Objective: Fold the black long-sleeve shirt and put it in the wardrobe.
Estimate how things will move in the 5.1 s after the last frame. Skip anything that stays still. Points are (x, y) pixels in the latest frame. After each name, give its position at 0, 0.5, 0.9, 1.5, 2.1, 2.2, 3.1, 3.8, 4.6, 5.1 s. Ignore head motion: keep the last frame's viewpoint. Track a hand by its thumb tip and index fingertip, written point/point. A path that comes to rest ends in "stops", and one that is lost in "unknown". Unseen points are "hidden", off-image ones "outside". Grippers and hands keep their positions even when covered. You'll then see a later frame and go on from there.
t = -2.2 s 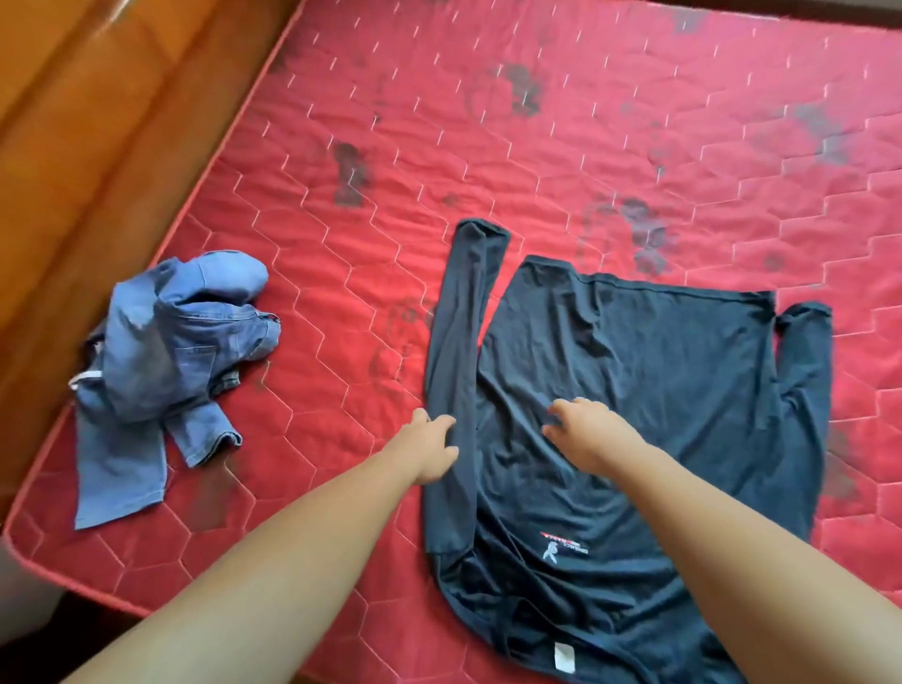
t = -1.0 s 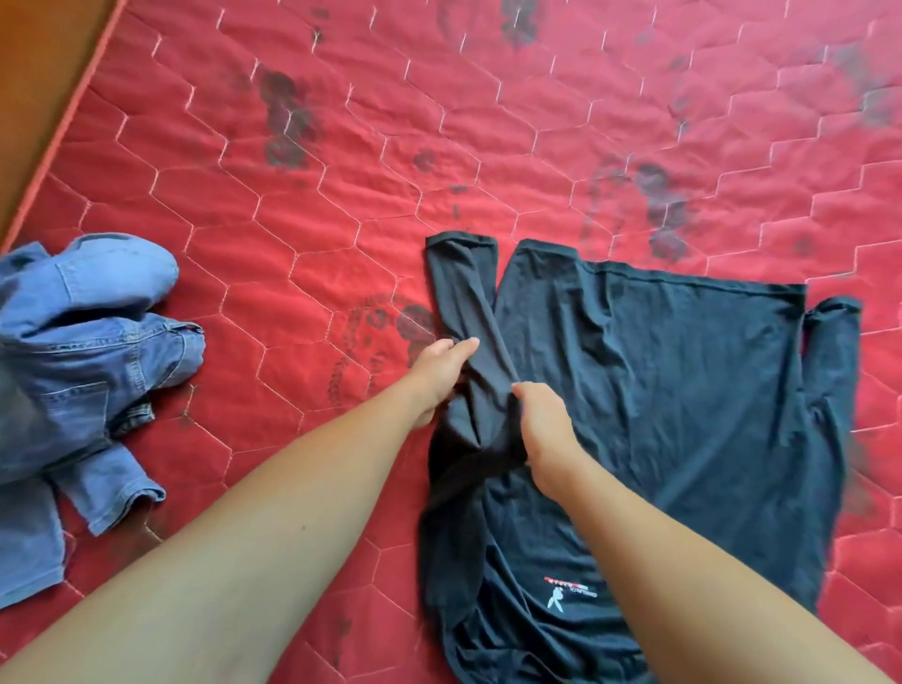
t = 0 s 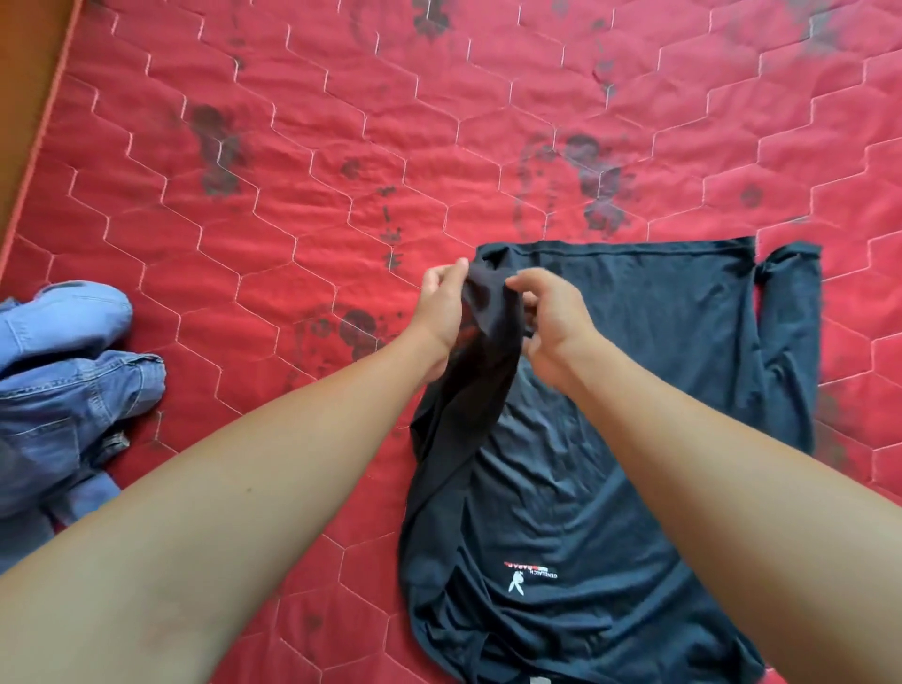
black long-sleeve shirt: (592, 444) (611, 453) (609, 457) (601, 459) (591, 488) (585, 493) (574, 495) (579, 490) (598, 475) (641, 473)
left hand: (464, 264)/(466, 273) (484, 363)/(499, 364) (425, 306)/(415, 299) (449, 470)/(455, 458) (420, 504)/(423, 468) (416, 508)/(421, 464) (361, 501)/(375, 500) (470, 517)/(483, 474) (730, 546)/(724, 517) (777, 451)/(761, 453)
right hand: (500, 288)/(501, 294) (559, 360)/(581, 352) (534, 387)/(555, 366) (454, 548)/(472, 557) (495, 546)/(490, 558) (478, 551)/(473, 574) (436, 627)/(440, 635) (517, 585)/(523, 578) (753, 527)/(766, 530) (756, 551)/(726, 480)

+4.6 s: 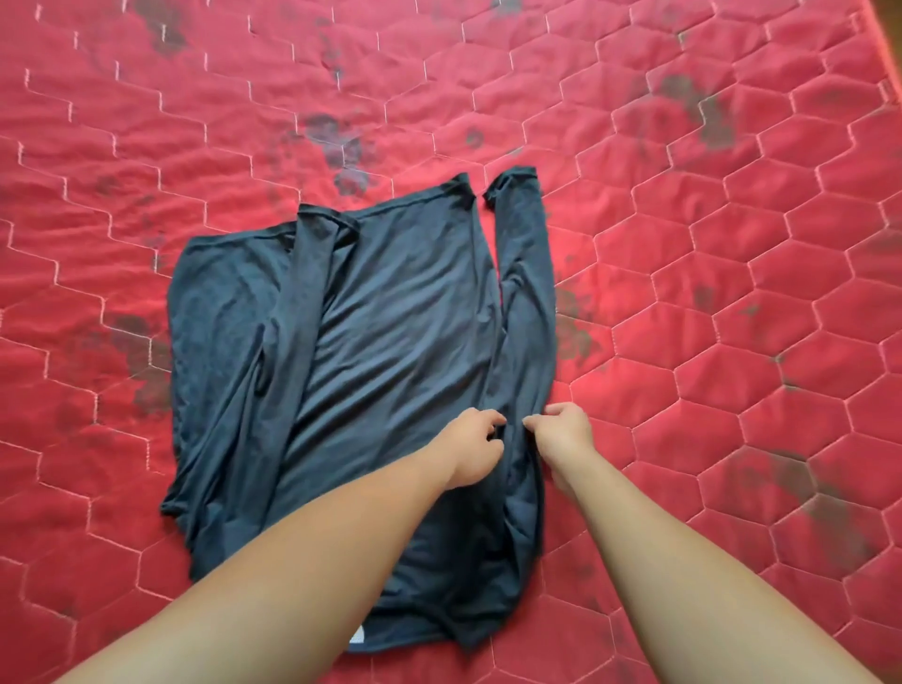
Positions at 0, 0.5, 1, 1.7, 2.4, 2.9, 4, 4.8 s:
black long-sleeve shirt: (366, 409) (375, 390) (369, 388) (353, 410) (351, 409) (339, 424) (299, 347) (341, 353)
left hand: (494, 442)/(500, 421) (498, 342)/(496, 349) (464, 351)/(475, 337) (375, 336)/(371, 335) (351, 474)/(370, 456) (214, 487)/(215, 458) (126, 374)/(120, 376) (246, 445)/(263, 428)
right hand: (524, 422)/(530, 420) (490, 433)/(467, 380) (497, 282)/(511, 267) (340, 306)/(333, 295) (445, 502)/(448, 473) (464, 444)/(476, 422) (448, 304)/(439, 307) (418, 406)/(413, 398)

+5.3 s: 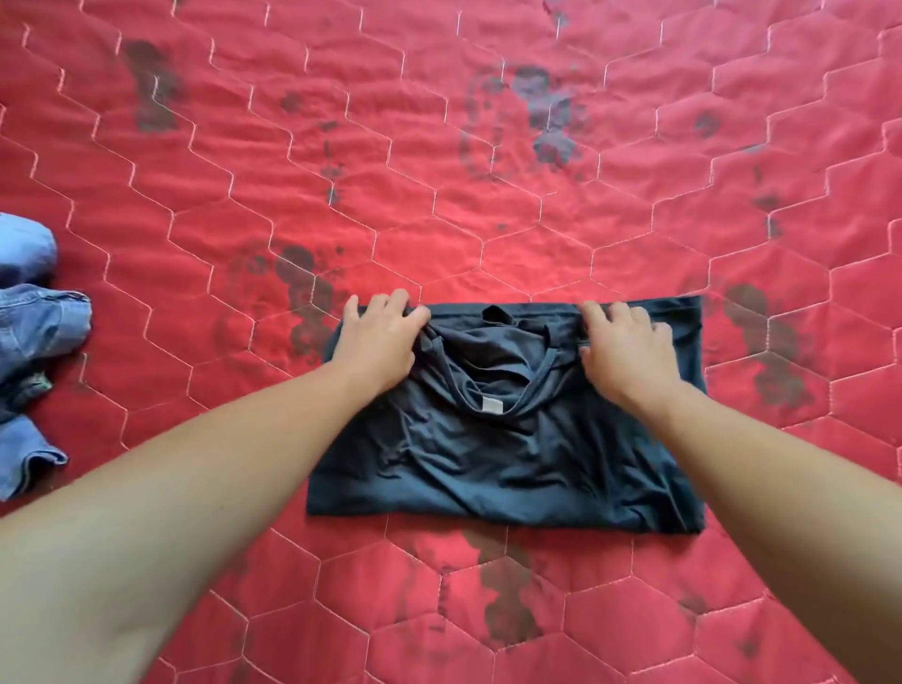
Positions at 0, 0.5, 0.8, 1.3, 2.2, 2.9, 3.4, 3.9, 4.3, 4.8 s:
black long-sleeve shirt: (510, 423) (509, 406) (503, 438) (501, 384) (608, 395) (627, 422) (556, 382) (544, 373) (552, 376) (552, 382)
left hand: (398, 350)/(413, 319) (356, 282)/(353, 281) (364, 315)/(344, 309) (363, 446)/(353, 439) (727, 468)/(697, 460) (565, 477)/(546, 463) (486, 340)/(473, 300) (525, 382)/(510, 325) (509, 383)/(487, 332) (485, 377)/(488, 339)
right hand: (595, 353)/(595, 321) (645, 304)/(672, 296) (464, 390)/(454, 360) (351, 350)/(349, 342) (704, 358)/(697, 336) (618, 349)/(630, 340) (636, 356)/(646, 313) (548, 377)/(550, 313) (597, 363)/(614, 310) (622, 378)/(607, 357)

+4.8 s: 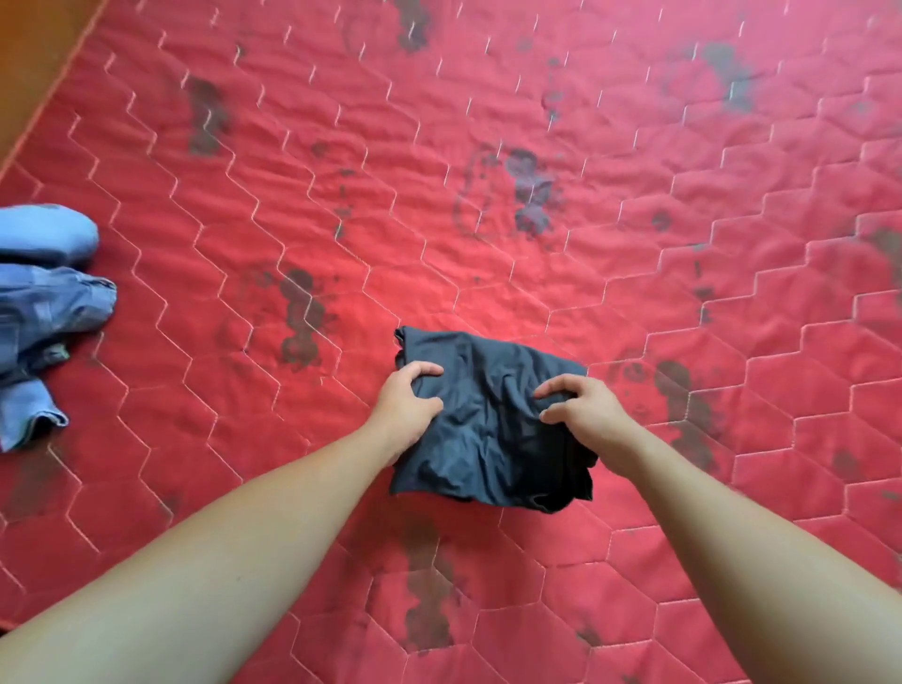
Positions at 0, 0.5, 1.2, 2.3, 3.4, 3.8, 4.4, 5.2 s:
black long-sleeve shirt: (490, 419) (484, 202) hidden hidden hidden hidden hidden hidden
left hand: (436, 406)/(443, 374) (357, 151)/(386, 109) unknown
right hand: (547, 424)/(538, 405) (605, 153)/(594, 113) unknown

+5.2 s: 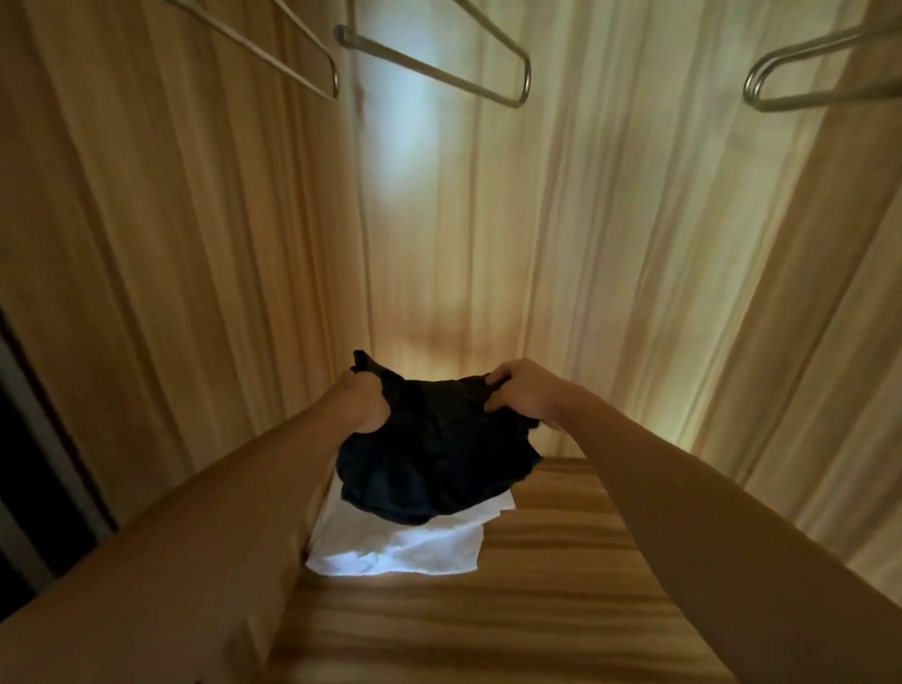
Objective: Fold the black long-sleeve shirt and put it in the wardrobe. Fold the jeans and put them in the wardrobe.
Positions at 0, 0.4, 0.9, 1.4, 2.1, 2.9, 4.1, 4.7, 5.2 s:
black long-sleeve shirt: (437, 444) (424, 454) (416, 495) (419, 499) (419, 499) (419, 499) hidden hidden hidden
left hand: (376, 405)/(373, 400) (376, 451)/(368, 411) (370, 479)/(363, 466) (399, 499)/(383, 468) (392, 506)/(379, 478) (455, 480)/(443, 460) unknown
right hand: (489, 405)/(486, 390) (460, 432)/(462, 414) (457, 476)/(466, 453) (422, 492)/(435, 462) (423, 496)/(438, 483) (509, 491)/(534, 479) unknown

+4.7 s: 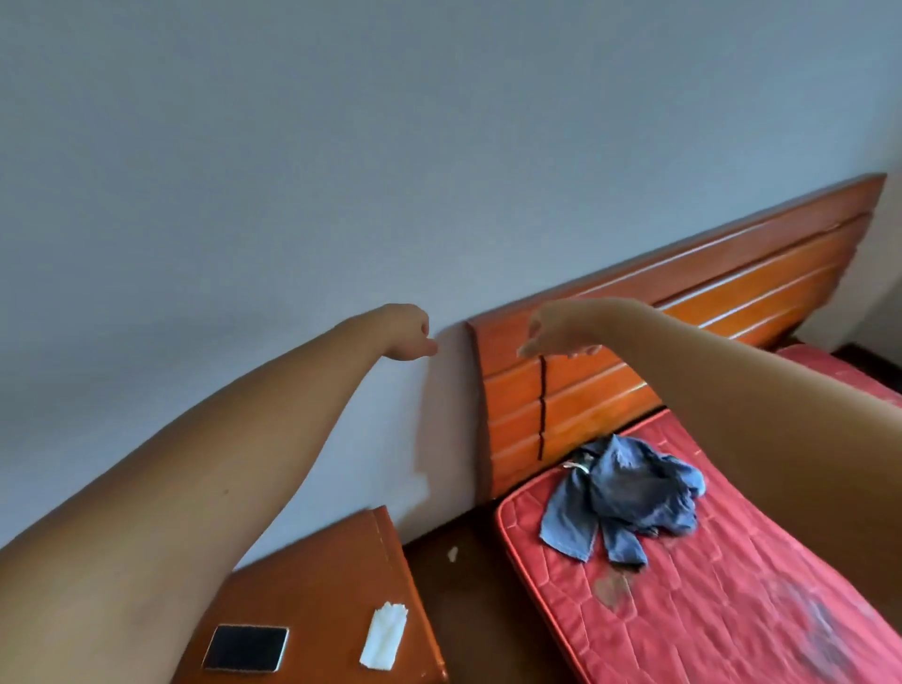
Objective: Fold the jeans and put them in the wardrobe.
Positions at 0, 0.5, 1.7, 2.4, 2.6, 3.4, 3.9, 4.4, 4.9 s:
blue jeans: (627, 494) (627, 494) (634, 480) (708, 474) (803, 446) outside outside outside outside
left hand: (433, 345)/(417, 341) (601, 394)/(594, 381) (667, 490)/(685, 485) (731, 435)/(736, 427) (785, 406)/(791, 404) outside outside outside unknown
right hand: (520, 351)/(540, 348) (688, 425)/(705, 430) (702, 529)/(707, 531) (783, 474)/(787, 464) (899, 414)/(898, 402) outside unknown

